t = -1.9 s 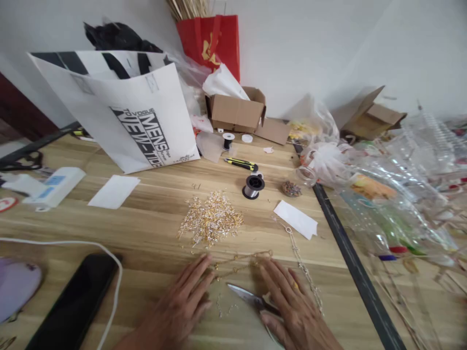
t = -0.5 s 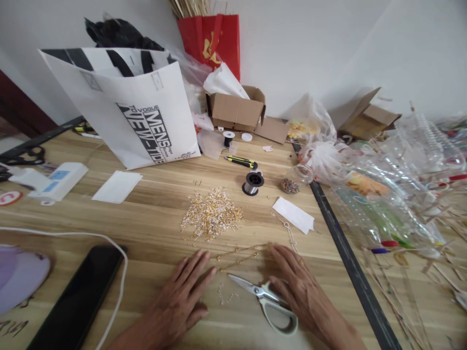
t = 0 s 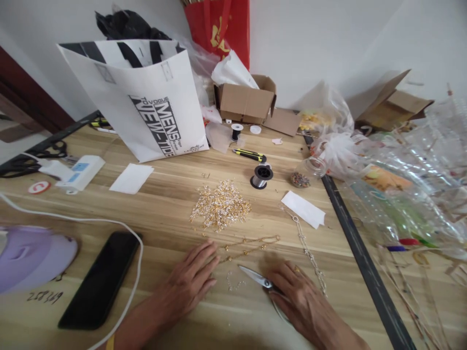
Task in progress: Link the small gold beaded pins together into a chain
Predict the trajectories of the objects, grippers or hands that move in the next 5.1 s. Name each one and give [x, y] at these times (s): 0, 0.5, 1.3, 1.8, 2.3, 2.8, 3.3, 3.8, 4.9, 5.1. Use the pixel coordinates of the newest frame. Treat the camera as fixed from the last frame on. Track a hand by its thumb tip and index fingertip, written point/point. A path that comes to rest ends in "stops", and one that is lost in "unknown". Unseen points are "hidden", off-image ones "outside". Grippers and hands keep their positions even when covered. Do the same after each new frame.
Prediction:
left hand: [211, 277]/[223, 260] [215, 237]/[220, 241] [207, 217]/[209, 219] [199, 219]/[203, 221] [201, 222]/[204, 226] [204, 222]/[206, 226] [202, 221]/[205, 224] [193, 220]/[202, 223] [203, 233]/[203, 240] [203, 233]/[202, 240]
right hand: [273, 290]/[265, 285] [246, 295]/[235, 291] [223, 294]/[224, 298] [220, 265]/[226, 268] [222, 266]/[230, 270] [215, 289]/[227, 284] [214, 291]/[225, 286] [216, 286]/[226, 281] [220, 275]/[226, 274] [220, 272]/[227, 272]

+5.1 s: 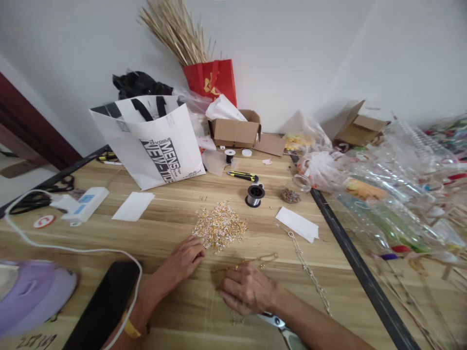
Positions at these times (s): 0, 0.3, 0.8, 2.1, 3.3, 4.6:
left hand: [202, 255]/[202, 262] [203, 256]/[204, 264] [206, 254]/[207, 261] [209, 250]/[214, 253] stops
right hand: [220, 295]/[227, 294] [235, 260]/[237, 262] [282, 235]/[277, 240] [279, 235]/[275, 239] [267, 235]/[266, 240] [268, 259]/[265, 263]

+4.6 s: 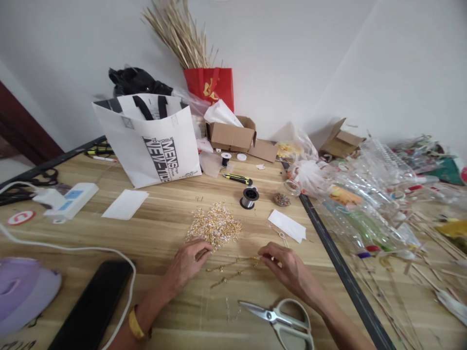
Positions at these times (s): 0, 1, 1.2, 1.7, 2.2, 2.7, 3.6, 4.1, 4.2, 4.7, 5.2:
small gold beaded pin: hidden hidden hidden [248, 265] [249, 253] [225, 263] [222, 269] stops
left hand: [209, 251]/[213, 253] [211, 254]/[217, 256] [212, 254]/[217, 256] [213, 253]/[216, 256] [213, 253]/[215, 254] [216, 255]/[216, 255] [219, 255]/[214, 256] [213, 250]/[211, 239] [212, 248]/[211, 242] [204, 252]/[201, 253] [220, 263]/[218, 266]
right hand: [263, 257]/[260, 261] [245, 285]/[243, 295] [243, 287]/[240, 296] [253, 269]/[250, 276] [252, 251]/[253, 258] [229, 264]/[227, 269] [226, 269]/[225, 273] stops

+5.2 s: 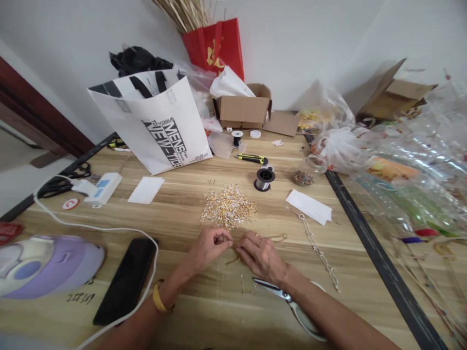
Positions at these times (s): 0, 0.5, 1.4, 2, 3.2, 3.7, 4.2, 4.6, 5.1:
left hand: [232, 243]/[231, 246] [223, 265]/[227, 270] [225, 264]/[226, 273] [224, 263]/[225, 267] [233, 252]/[231, 250] [230, 250]/[231, 243] [230, 252]/[232, 245] stops

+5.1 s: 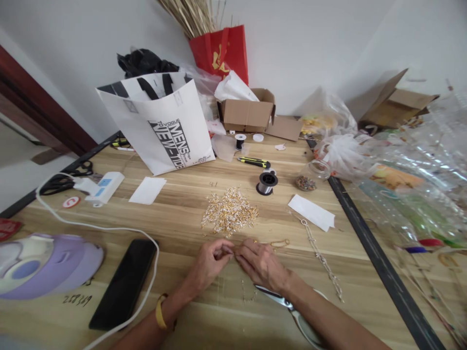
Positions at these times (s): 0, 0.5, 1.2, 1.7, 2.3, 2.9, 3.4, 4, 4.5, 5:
left hand: [231, 256]/[234, 251] [231, 256]/[236, 253] [233, 258]/[234, 250] [227, 259]/[232, 251] [228, 262]/[234, 252] [223, 246]/[226, 236] [229, 244]/[232, 231] [236, 237]/[235, 229] [230, 233]/[225, 229] [230, 236]/[228, 236]

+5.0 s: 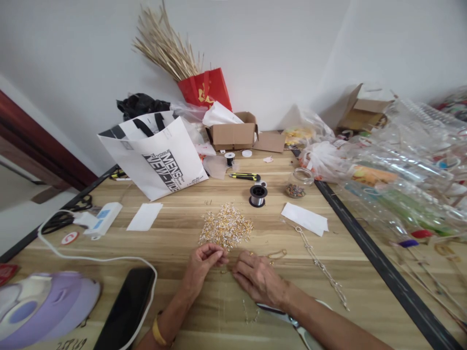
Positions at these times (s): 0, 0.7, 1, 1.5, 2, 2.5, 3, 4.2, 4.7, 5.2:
left hand: [225, 252]/[224, 253] [230, 263]/[231, 255] [230, 266]/[230, 264] [231, 268]/[232, 268] [232, 267]/[233, 268] [231, 267]/[232, 271] [229, 266]/[233, 270] [230, 270]/[237, 264] [230, 271]/[238, 261] [230, 269]/[236, 270]
right hand: [236, 275]/[236, 278] [238, 271]/[239, 276] [238, 269]/[239, 276] [238, 269]/[238, 274] [238, 269]/[238, 274] [238, 270]/[238, 275] [238, 270]/[238, 275] [238, 268]/[234, 271] [237, 270]/[232, 269] [236, 273]/[236, 277]

